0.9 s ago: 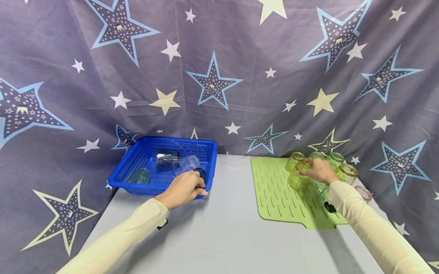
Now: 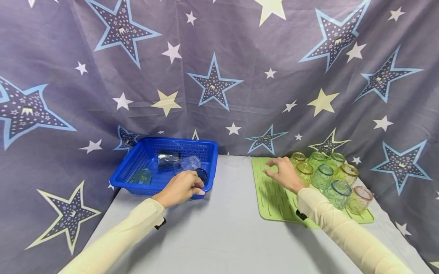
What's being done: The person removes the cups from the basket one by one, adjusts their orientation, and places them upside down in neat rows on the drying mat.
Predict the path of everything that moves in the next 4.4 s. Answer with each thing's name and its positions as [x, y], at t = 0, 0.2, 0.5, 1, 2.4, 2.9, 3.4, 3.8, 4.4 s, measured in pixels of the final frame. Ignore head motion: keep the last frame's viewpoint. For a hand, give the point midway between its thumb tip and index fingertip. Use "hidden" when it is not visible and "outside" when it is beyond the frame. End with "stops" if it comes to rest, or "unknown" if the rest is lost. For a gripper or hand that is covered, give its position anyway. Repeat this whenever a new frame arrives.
light green translucent cup: [141, 177] [141, 177] [141, 177] [141, 177] [141, 177] [143, 176] [147, 170] [156, 166] [168, 165]
left hand: [200, 189] [199, 189] [199, 189] [198, 189] [133, 174] [128, 170] [133, 166] [141, 160] [153, 161]
right hand: [259, 167] [244, 173] [223, 182] [205, 187] stops

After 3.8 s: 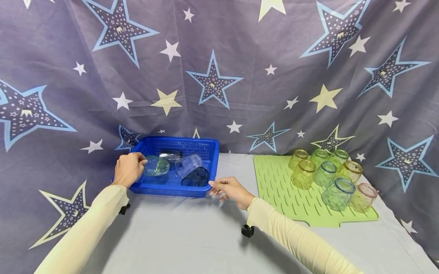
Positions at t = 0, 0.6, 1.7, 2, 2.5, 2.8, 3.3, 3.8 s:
light green translucent cup: [156, 166] [168, 164] [199, 172] [203, 174] [209, 177] [211, 177] [226, 175] [250, 179]
left hand: [141, 160] [154, 160] [185, 168] [190, 170] [195, 171] [196, 173] [202, 188] [202, 188]
right hand: [204, 186] [204, 185] [205, 186] [210, 184] [214, 174] [217, 172] [230, 171] [252, 171]

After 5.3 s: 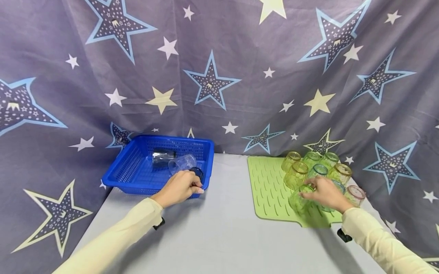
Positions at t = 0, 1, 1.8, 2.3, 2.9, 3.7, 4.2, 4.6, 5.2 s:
left hand: [198, 189] [198, 189] [197, 190] [197, 190] [196, 190] [156, 149] [149, 154] [151, 158] [153, 152]
right hand: [294, 188] [296, 180] [251, 179] [220, 187] [199, 189] stops

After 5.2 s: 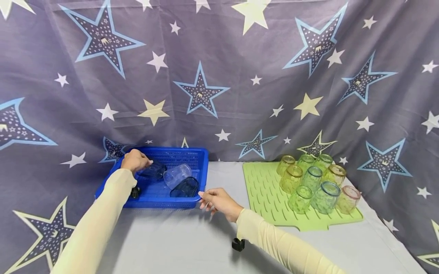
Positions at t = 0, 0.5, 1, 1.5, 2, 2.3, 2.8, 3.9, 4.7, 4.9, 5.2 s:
smoky gray translucent cup: [154, 170] [151, 169] [155, 163] [165, 165] [176, 167] [184, 168] [189, 169] [214, 169] [244, 170] [250, 170] [255, 170]
left hand: [147, 163] [142, 164] [145, 159] [154, 160] [164, 162] [172, 164] [176, 166] [190, 196] stops
right hand: [194, 197] [193, 198] [193, 197] [193, 197] [193, 197] [194, 197] [195, 193] [220, 165] [242, 162] [246, 161] [252, 161]

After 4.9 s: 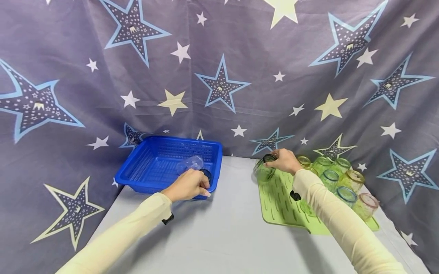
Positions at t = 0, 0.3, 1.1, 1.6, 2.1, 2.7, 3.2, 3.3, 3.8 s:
smoky gray translucent cup: [265, 167] [271, 168] [277, 166] stops
right hand: [261, 158] [267, 159] [273, 157] [272, 157] [271, 155] [241, 168] [211, 190] [210, 191] [206, 191]

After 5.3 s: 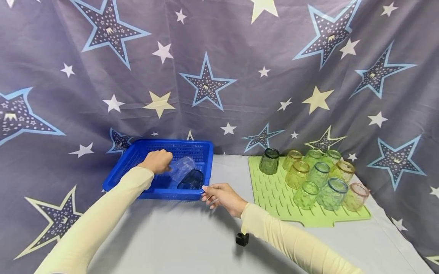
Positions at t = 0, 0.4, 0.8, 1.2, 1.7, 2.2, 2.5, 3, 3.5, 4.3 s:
clear colorless cup: [182, 168] [182, 167] [183, 166] [178, 167] [174, 164] [178, 163] [181, 162] [185, 162] [196, 166] [205, 174]
left hand: [166, 168] [166, 165] [166, 159] [164, 157] [158, 157] [164, 157] [164, 158] [168, 160] [178, 166] [186, 172]
right hand: [197, 190] [197, 190] [197, 190] [197, 190] [197, 190] [196, 190] [197, 190] [197, 190] [207, 177] [211, 169]

